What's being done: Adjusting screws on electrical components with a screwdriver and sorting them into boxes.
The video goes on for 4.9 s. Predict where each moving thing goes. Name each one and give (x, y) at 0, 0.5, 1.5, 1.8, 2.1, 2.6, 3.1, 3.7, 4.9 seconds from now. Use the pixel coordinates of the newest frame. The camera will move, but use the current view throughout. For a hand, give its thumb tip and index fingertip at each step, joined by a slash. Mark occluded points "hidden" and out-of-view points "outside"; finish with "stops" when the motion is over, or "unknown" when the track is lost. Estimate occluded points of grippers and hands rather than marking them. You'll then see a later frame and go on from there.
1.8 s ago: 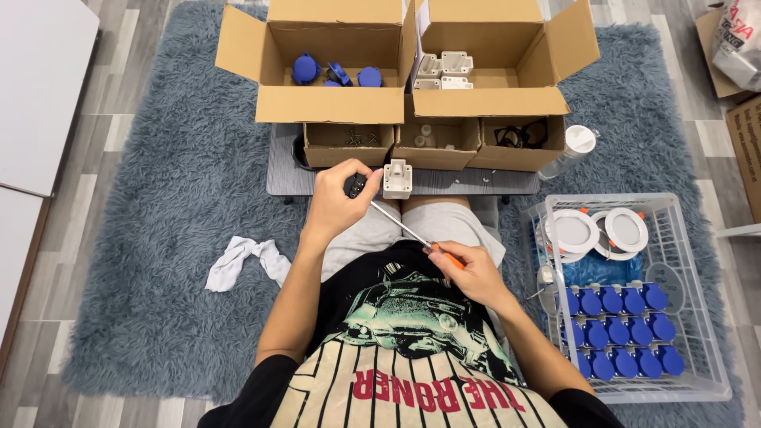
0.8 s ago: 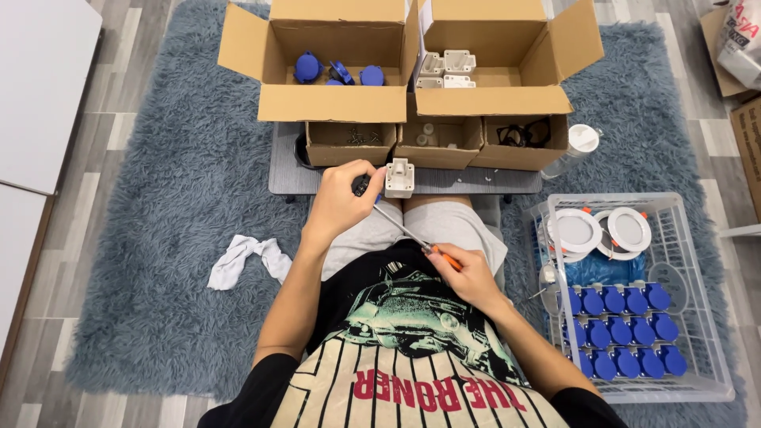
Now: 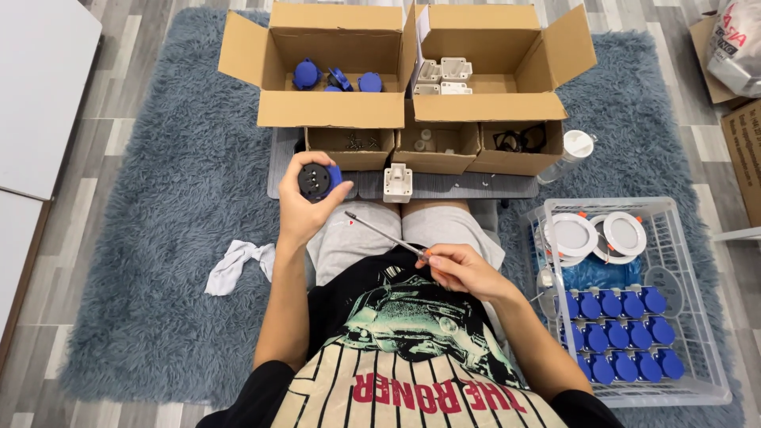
blue flip-lid socket with black back: (319, 181) (345, 187) (412, 228) (410, 234) (411, 236) (413, 228) (412, 228) (418, 234) (411, 226)
left hand: (351, 183)/(329, 163) (344, 172)/(357, 167) (403, 196)/(422, 222) (406, 199)/(423, 238) (408, 203)/(419, 248) (410, 197)/(429, 218) (406, 195)/(424, 237) (414, 203)/(427, 244) (398, 192)/(427, 213)
right hand: (433, 255)/(421, 261) (429, 258)/(426, 244) (411, 243)/(412, 207) (444, 210)/(422, 221) (445, 205)/(428, 222) (400, 247)/(413, 204) (438, 225)/(418, 214) (452, 204)/(430, 219) (402, 244)/(414, 209)

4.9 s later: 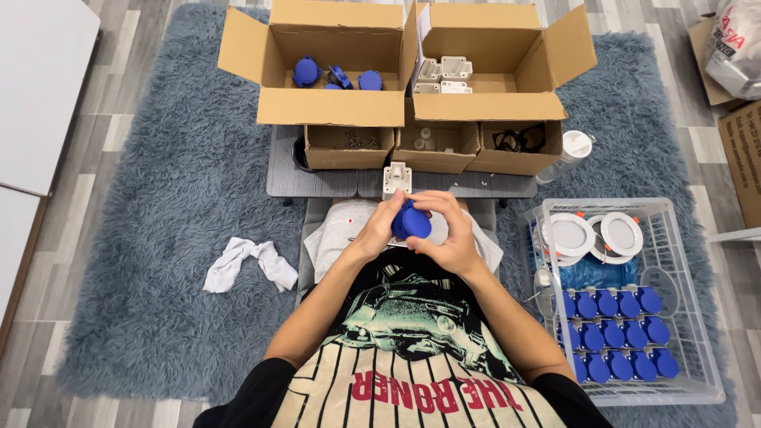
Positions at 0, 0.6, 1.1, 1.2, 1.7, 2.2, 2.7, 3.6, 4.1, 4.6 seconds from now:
blue flip-lid socket with black back: (411, 222) (411, 215) (411, 204) (413, 206) (415, 204) (412, 205) (411, 206) hidden hidden hidden
left hand: (399, 187)/(427, 209) (401, 197)/(419, 189) (425, 224)/(413, 190) (426, 224)/(419, 196) (408, 213)/(410, 186) (416, 224)/(412, 185) (414, 220)/(417, 187) (345, 132)/(343, 125) (377, 173)/(374, 161) (413, 199)/(396, 159)
right hand: (402, 240)/(415, 204) (396, 227)/(418, 197) (427, 213)/(429, 183) (424, 212)/(423, 186) (414, 221)/(421, 190) (422, 222)/(423, 188) (422, 218)/(421, 205) (458, 200)/(470, 178) (455, 197)/(452, 195) (414, 177)/(412, 171)

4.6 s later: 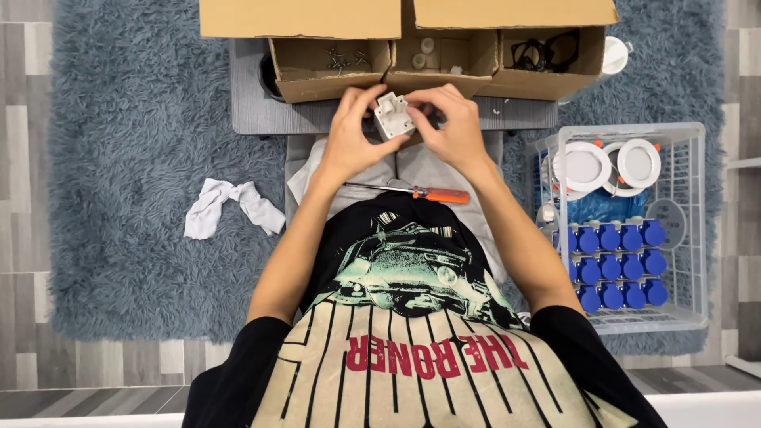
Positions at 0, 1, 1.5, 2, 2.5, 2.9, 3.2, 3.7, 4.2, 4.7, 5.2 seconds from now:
white plastic socket housing: (394, 117) (389, 122) (397, 121) (393, 129) (392, 134) (392, 135) (394, 133) (391, 133) (395, 129) (391, 131) (391, 142)
left hand: (407, 139)/(385, 86) (407, 144)/(387, 100) (407, 143)/(382, 111) (409, 146)/(395, 108) (410, 148)/(392, 110) (411, 146)/(391, 112) (410, 147)/(392, 114) (411, 147)/(391, 113) (408, 149)/(383, 112) (404, 160)/(395, 106) (401, 166)/(402, 112)
right hand: (408, 112)/(406, 105) (393, 120)/(388, 118) (405, 112)/(402, 108) (397, 116)/(390, 114) (396, 123)/(389, 120) (397, 122)/(390, 120) (398, 123)/(392, 123) (394, 124)/(387, 123) (428, 104)/(421, 100) (428, 111)/(424, 111) (439, 119)/(421, 103)

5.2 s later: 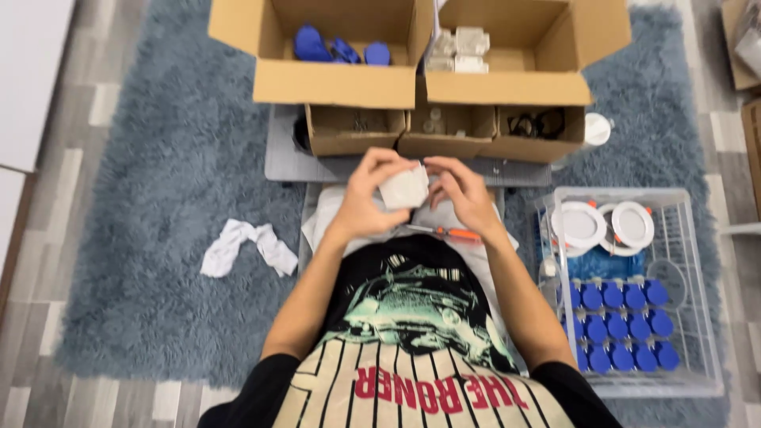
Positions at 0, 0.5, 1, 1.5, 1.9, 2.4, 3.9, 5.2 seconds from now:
white plastic socket housing: (404, 188) (417, 188) (416, 190) (411, 191) (416, 186) (415, 186) (517, 9) (500, 42)
left hand: (411, 212)/(414, 165) (401, 199)/(399, 155) (410, 214)/(408, 166) (404, 206)/(406, 166) (411, 221)/(407, 160) (410, 215)/(405, 165) (413, 197)/(414, 175) (412, 222)/(417, 200)
right hand: (443, 175)/(428, 162) (427, 208)/(433, 162) (433, 199)/(432, 156) (415, 221)/(420, 174) (427, 207)/(432, 161) (431, 201)/(431, 161) outside (575, 94)/(584, 83)

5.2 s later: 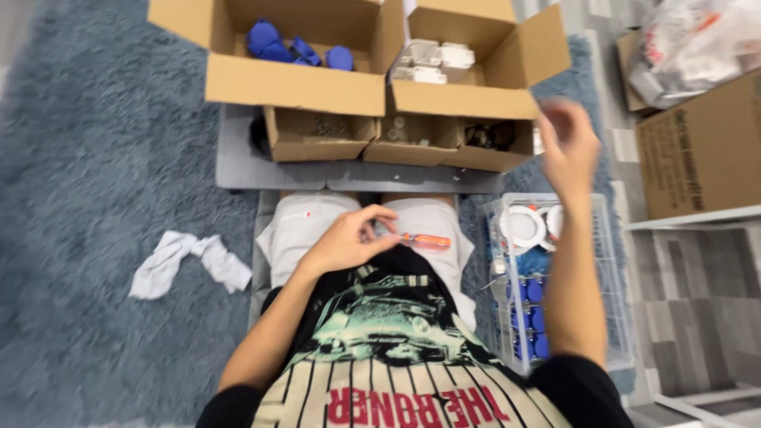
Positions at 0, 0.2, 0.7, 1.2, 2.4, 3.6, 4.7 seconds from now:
assembled white socket with blue lid: (612, 355) (612, 355) (593, 340) hidden (626, 338) (416, 186) (411, 201)
left hand: (393, 246)/(396, 223) (391, 331)/(406, 306) outside (446, 378)/(468, 356) (459, 315)/(471, 288) (387, 195)/(380, 165) (384, 185)/(385, 175)
right hand: (540, 123)/(548, 113) (554, 265)/(570, 250) (549, 345)/(574, 325) (574, 330)/(586, 330) (618, 337)/(624, 341) (406, 204)/(408, 182) (372, 201)/(388, 167)

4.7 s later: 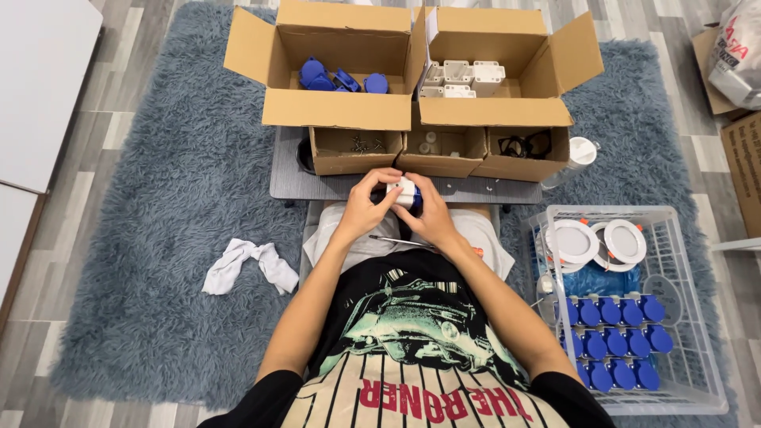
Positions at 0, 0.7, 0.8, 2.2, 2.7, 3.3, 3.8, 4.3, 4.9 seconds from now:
left hand: (400, 190)/(401, 181) (396, 188)/(403, 178) (401, 186)/(397, 178) (394, 190)/(393, 187) (404, 189)/(402, 178) (411, 179)/(412, 172) (427, 172)/(429, 169) (412, 206)/(413, 183) (412, 204)/(409, 183)
right hand: (392, 206)/(406, 174) (391, 206)/(406, 173) (391, 206)/(406, 172) (392, 205)/(407, 173) (393, 206)/(406, 173) (392, 206)/(407, 174) (393, 207)/(409, 178) (415, 224)/(422, 193) (449, 254)/(451, 240)

